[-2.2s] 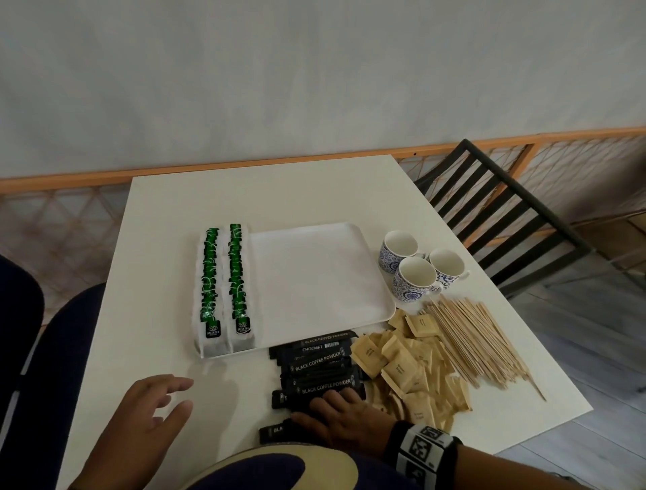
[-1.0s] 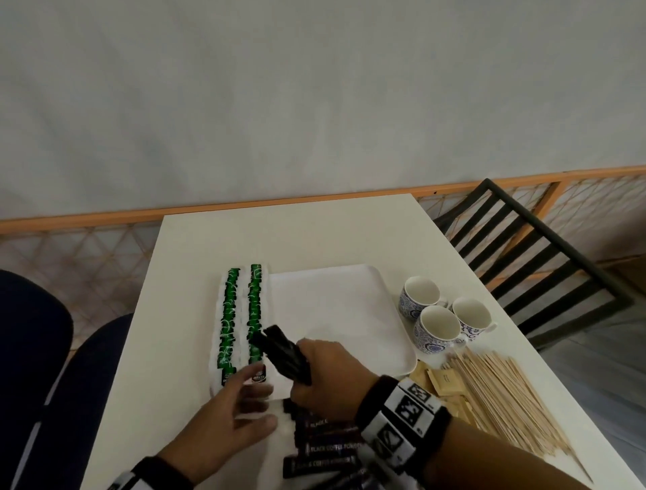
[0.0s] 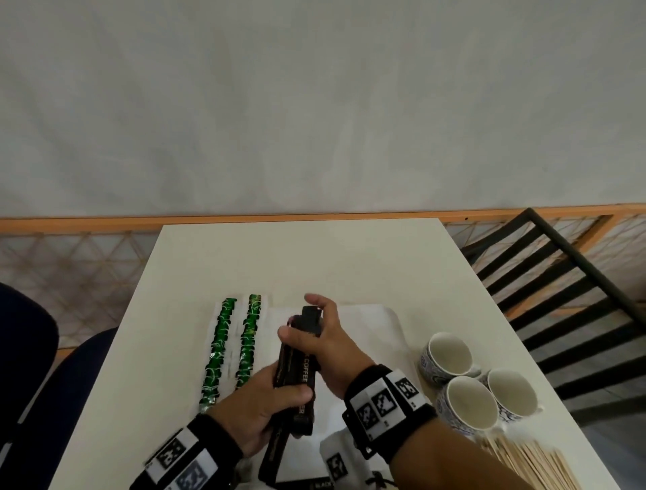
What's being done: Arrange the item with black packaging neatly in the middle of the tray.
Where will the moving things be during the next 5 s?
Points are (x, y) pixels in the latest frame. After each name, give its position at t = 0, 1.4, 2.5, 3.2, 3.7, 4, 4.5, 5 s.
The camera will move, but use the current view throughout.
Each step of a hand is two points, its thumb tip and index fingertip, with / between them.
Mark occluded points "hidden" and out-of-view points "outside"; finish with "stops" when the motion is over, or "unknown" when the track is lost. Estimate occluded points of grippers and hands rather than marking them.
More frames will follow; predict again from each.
first bunch of black coffee sachets: (295, 379) (220, 365) (192, 341) (198, 355) (208, 356) (217, 354) (221, 361) (218, 362)
black coffee sachet: hidden (287, 313) (282, 299) stops
black coffee sachet: hidden hidden (248, 330) (281, 311) (281, 309) (271, 294) stops
black coffee sachet: hidden hidden hidden hidden hidden (233, 320) (268, 310) (279, 315)
left hand: (323, 405)/(320, 379) (238, 340)/(241, 355) (208, 318)/(214, 326) (219, 340)/(218, 336) (228, 340)/(232, 335) (245, 343)/(250, 336) (246, 354)/(250, 349) (249, 349)/(249, 348)
right hand: (276, 331)/(297, 303) (300, 309)/(302, 306) (274, 371)/(277, 365) (300, 317)/(303, 313) (297, 314)/(304, 304) (252, 333)/(262, 340) (289, 340)/(294, 333) (301, 321)/(296, 317)

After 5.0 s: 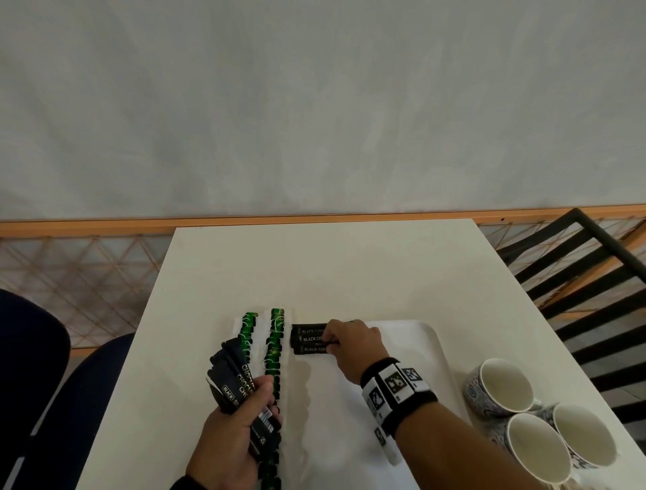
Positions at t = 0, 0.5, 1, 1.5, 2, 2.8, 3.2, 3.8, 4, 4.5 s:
first bunch of black coffee sachets: (243, 396) (248, 398) (257, 400) (254, 406) (251, 404) (251, 404) (259, 407) (273, 429) (274, 432) (262, 431)
black coffee sachet: hidden hidden (275, 373) (322, 363) (314, 357) (311, 351) (311, 351) (321, 356) stops
black coffee sachet: hidden hidden hidden hidden hidden hidden hidden (284, 380) (293, 383) (330, 391)
left hand: (279, 383)/(277, 377) (266, 382)/(274, 374) (285, 390)/(286, 370) (279, 393)/(286, 391) (275, 391)/(280, 389) (273, 391)/(281, 388) (281, 393)/(288, 384) (296, 394)/(303, 387) (294, 398)/(294, 399) (278, 402)/(282, 395)
right hand: (330, 340)/(324, 334) (322, 335)/(320, 330) (276, 385)/(287, 381) (326, 371)/(330, 369) (328, 349)/(323, 341) (323, 346)/(324, 340) (325, 346)/(326, 346) (295, 409)/(305, 398) (312, 412)/(317, 394) (341, 396)/(337, 375)

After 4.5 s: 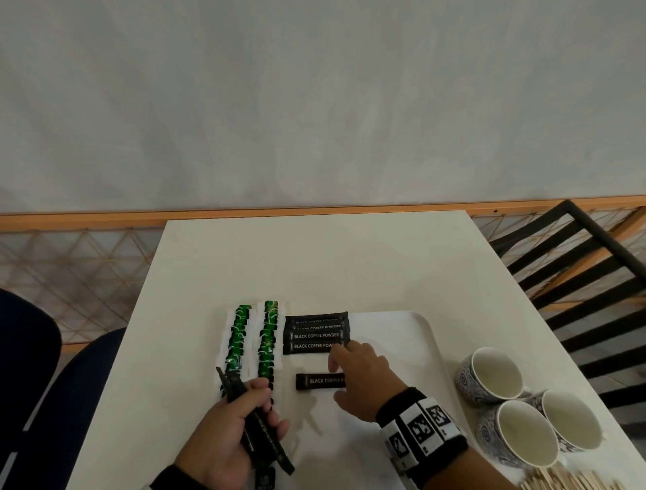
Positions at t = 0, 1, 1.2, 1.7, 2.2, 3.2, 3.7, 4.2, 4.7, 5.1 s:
first bunch of black coffee sachets: (255, 421) (256, 410) (256, 403) (256, 409) (247, 414) (253, 406) (250, 414) hidden hidden hidden
black coffee sachet: (323, 381) (306, 355) (305, 354) (312, 353) stops
black coffee sachet: hidden hidden hidden (282, 382) (316, 380) (302, 363) (310, 363) stops
black coffee sachet: hidden hidden hidden hidden hidden hidden (275, 392) (315, 386) (307, 374) (303, 371)
left hand: (272, 393)/(276, 386) (269, 399)/(283, 381) (272, 391)/(282, 373) (286, 392)/(293, 376) (271, 390)/(282, 383) (269, 400)/(284, 380) (282, 399)/(291, 380) (249, 376)/(275, 388) (250, 377)/(275, 391) (246, 373)/(280, 389)
right hand: (335, 386)/(330, 366) (317, 353)/(317, 343) (318, 375)/(322, 357) (294, 402)/(302, 388) (325, 381)/(319, 368) (315, 362)/(306, 350) (285, 411)/(287, 391) (332, 381)/(330, 375) (326, 394)/(328, 379) (314, 366)/(319, 362)

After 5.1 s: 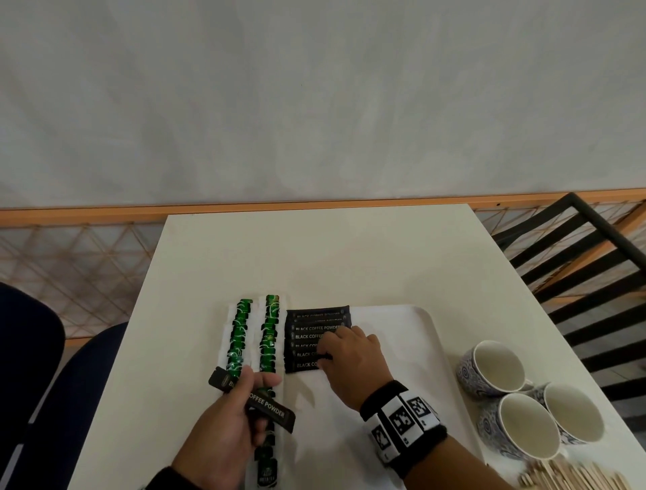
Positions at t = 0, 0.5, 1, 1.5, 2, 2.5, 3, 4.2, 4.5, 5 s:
second bunch of black coffee sachets: hidden hidden hidden hidden outside outside outside (270, 418) (247, 426) (235, 437)
black coffee sachet: (252, 400) (290, 394) (312, 373) (311, 373) (317, 400) stops
black coffee sachet: hidden hidden hidden hidden hidden hidden hidden hidden (294, 427) (334, 451)
left hand: (248, 366)/(282, 382) (269, 392)/(271, 386) (260, 388)/(264, 383) (256, 388)/(260, 387) (244, 437)/(251, 437) outside outside (293, 412)/(307, 404) (276, 412)/(286, 401) (266, 426)/(278, 419)
right hand: (316, 360)/(321, 355) (312, 397)/(312, 391) (328, 363)/(331, 360) (330, 360)/(332, 350) outside/(352, 478) outside outside (287, 415)/(292, 396) (305, 392)/(305, 402) (333, 393)/(338, 396)

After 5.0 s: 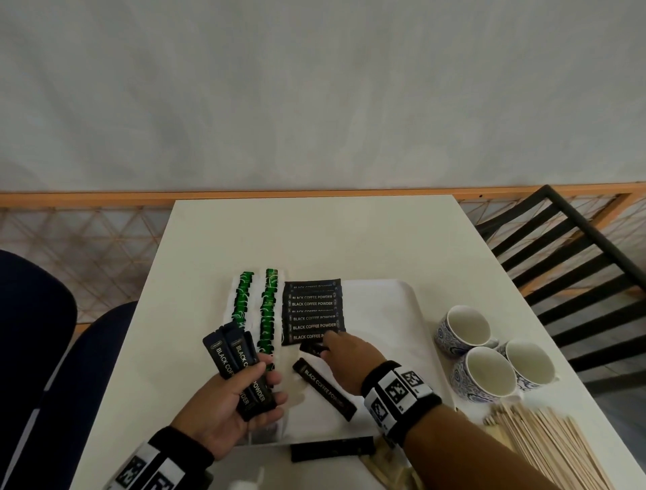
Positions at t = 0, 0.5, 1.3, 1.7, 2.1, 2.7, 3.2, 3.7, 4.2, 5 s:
black coffee sachet: (314, 348) (302, 342) (299, 336) (303, 343) stops
black coffee sachet: (324, 389) (324, 389) (324, 389) (324, 389) (324, 389) (317, 384) (301, 357) (301, 355) (301, 350) (302, 349)
right hand: (324, 348)/(328, 351) (308, 339)/(310, 331) (304, 336)/(306, 321) (309, 346)/(310, 333) (306, 344)/(308, 329) (319, 393)/(331, 376) (316, 349)/(318, 343) (312, 352)/(316, 338) (310, 347)/(315, 331) (304, 364)/(314, 365)

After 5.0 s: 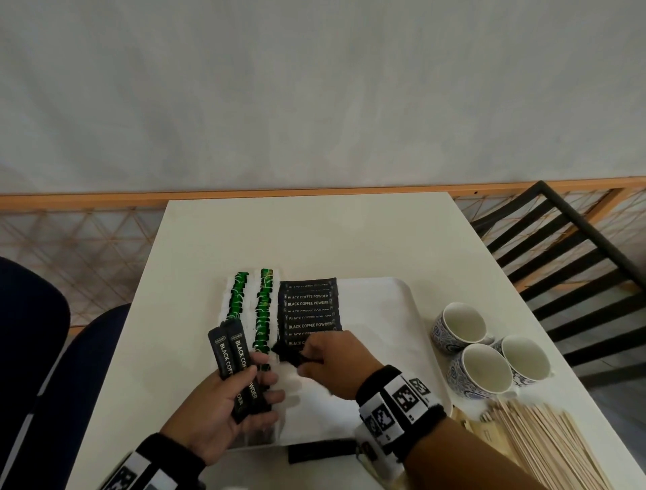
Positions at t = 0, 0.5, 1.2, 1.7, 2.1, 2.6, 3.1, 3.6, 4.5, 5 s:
second bunch of black coffee sachets: (239, 370) (232, 372) (231, 373) (239, 372) (263, 377) (234, 371) stops
black coffee sachet: (292, 355) (308, 391) (296, 362) stops
black coffee sachet: hidden hidden hidden hidden (285, 378) (297, 377) (297, 372) (297, 366) stops
black coffee sachet: hidden hidden hidden hidden hidden hidden hidden hidden (299, 356) (311, 385)
left hand: (258, 366)/(272, 359) (253, 370)/(266, 365) (251, 370)/(264, 365) (254, 379)/(268, 372) (283, 383)/(292, 371) (257, 376)/(262, 379) (255, 376)/(263, 379) (251, 371)/(266, 374) (252, 373)/(272, 376) (246, 377)/(263, 377)
right hand: (300, 364)/(309, 366) (320, 386)/(323, 378) (310, 355)/(309, 346) (304, 355)/(304, 342) (274, 377)/(290, 379) (311, 371)/(313, 364) (307, 370)/(311, 356) (308, 364)/(310, 348) (312, 362)/(316, 363) (320, 382)/(327, 373)

